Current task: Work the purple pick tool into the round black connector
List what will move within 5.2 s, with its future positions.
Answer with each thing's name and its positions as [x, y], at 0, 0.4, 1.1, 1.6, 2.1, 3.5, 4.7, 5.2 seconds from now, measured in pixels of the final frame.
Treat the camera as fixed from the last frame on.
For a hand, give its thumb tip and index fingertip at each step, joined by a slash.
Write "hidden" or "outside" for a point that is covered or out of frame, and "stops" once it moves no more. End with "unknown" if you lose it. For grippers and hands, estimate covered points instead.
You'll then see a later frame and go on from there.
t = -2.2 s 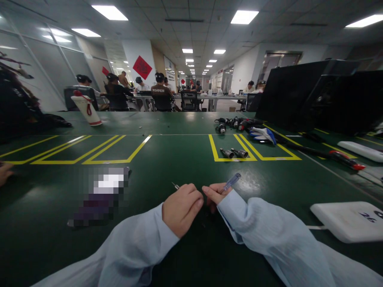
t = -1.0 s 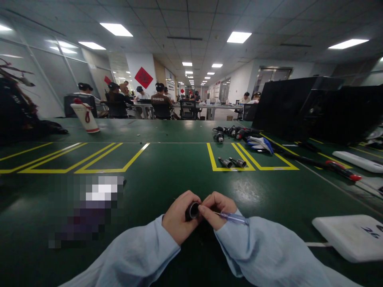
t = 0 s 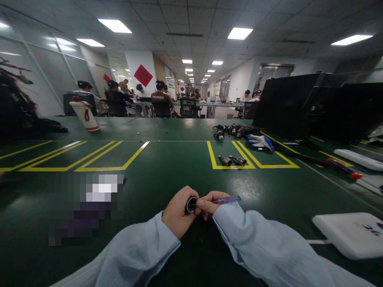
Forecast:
purple pick tool: [218, 202] [220, 200] [226, 196] [224, 200] [218, 219] [222, 203] [226, 213] [223, 229]
round black connector: [191, 204] [192, 205] [194, 207] [195, 208] [192, 208] [186, 195] [191, 203] [191, 205]
left hand: [198, 207]/[198, 205] [197, 210]/[199, 206] [192, 213]/[200, 209] [190, 214]/[198, 211] [190, 211]/[197, 207] [189, 201]/[191, 196] [195, 211]/[197, 191] [194, 208]/[198, 195]
right hand: [197, 201]/[200, 206] [197, 204]/[201, 208] [204, 193]/[201, 205] [202, 198]/[199, 207] [194, 241]/[198, 224] [203, 198]/[210, 212] [203, 203]/[207, 213] [200, 217]/[205, 225]

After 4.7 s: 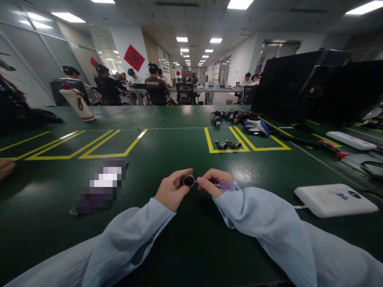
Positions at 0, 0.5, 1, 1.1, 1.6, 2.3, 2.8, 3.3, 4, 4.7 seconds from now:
purple pick tool: [218, 186] [215, 198] [213, 200] [213, 198] [220, 182] [216, 176] [216, 174] [216, 178] [213, 183] [219, 184]
right hand: [198, 179]/[201, 188] [195, 190]/[199, 196] [193, 191]/[198, 198] [193, 191]/[197, 197] [201, 175]/[209, 192] [203, 174]/[207, 186] [203, 171]/[207, 182] [200, 172]/[208, 186] [194, 184]/[203, 196] [202, 174]/[205, 188]

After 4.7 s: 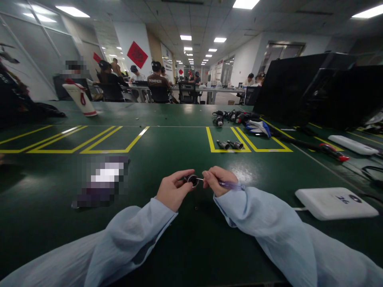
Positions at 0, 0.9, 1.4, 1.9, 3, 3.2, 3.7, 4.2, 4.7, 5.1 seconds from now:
purple pick tool: [220, 183] [218, 190] [219, 192] [217, 194] [209, 200] [212, 181] [198, 162] [192, 162] [193, 158] [191, 158]
round black connector: [192, 181] [192, 183] [192, 183] [191, 184] [175, 163] [177, 163] [176, 158] [176, 155] stops
left hand: [195, 184]/[195, 171] [198, 186]/[198, 174] [195, 184]/[196, 174] [194, 183]/[196, 175] [176, 162]/[177, 156] [177, 163]/[178, 156] [177, 160]/[177, 151] [177, 156]/[178, 149] [177, 153]/[180, 147] [177, 153]/[180, 146]
right hand: [203, 172]/[206, 187] [199, 178]/[203, 190] [200, 180]/[203, 191] [199, 181]/[203, 193] [187, 201]/[201, 209] [195, 174]/[198, 189] [185, 157]/[185, 159] [179, 158]/[179, 159] [182, 154]/[180, 155] [181, 154]/[179, 155]

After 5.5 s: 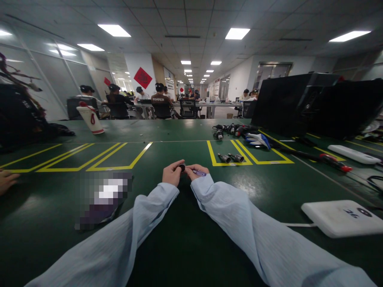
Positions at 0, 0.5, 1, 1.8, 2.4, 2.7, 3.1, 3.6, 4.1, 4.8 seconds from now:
right hand: [186, 168]/[184, 169] [186, 168]/[184, 169] [186, 169]/[184, 170] [189, 170]/[191, 172] [188, 172]/[187, 174] [188, 176]/[182, 177] [188, 172]/[183, 173] [186, 169]/[190, 171] stops

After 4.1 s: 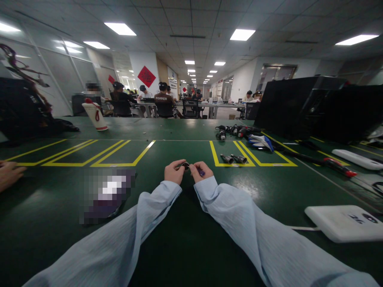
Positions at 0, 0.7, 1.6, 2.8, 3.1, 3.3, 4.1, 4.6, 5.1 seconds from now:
left hand: [184, 167]/[186, 160] [183, 165]/[185, 161] [183, 165]/[184, 161] [189, 169]/[184, 159] [190, 169]/[185, 161] [191, 171]/[188, 163] [193, 175]/[189, 174] [188, 175]/[188, 175] [187, 173]/[187, 173]
right hand: [191, 167]/[192, 170] [191, 169]/[194, 171] [191, 170]/[194, 172] [196, 163]/[200, 167] [195, 165]/[199, 168] [197, 165]/[201, 168] [196, 161]/[197, 172] [197, 163]/[196, 173] [196, 173]/[195, 173]

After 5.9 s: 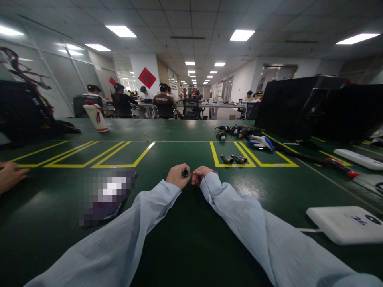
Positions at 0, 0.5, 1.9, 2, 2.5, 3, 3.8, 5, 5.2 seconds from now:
purple pick tool: [203, 175] [203, 174] [200, 174] [201, 174] [201, 174] [202, 176] [194, 183] stops
round black connector: [185, 173] [185, 173] [183, 172] [183, 172] [184, 173] [182, 171] [180, 169] stops
left hand: [188, 175]/[188, 175] [187, 175]/[187, 174] [189, 174]/[187, 174] [189, 173]/[187, 174] [189, 174]/[188, 175] [187, 173]/[186, 173] [187, 168]/[184, 170] stops
right hand: [195, 173]/[194, 174] [193, 175]/[194, 176] [197, 172]/[195, 172] [196, 173]/[196, 172] [196, 173]/[195, 171] [193, 172]/[193, 173] [186, 178]/[184, 179] stops

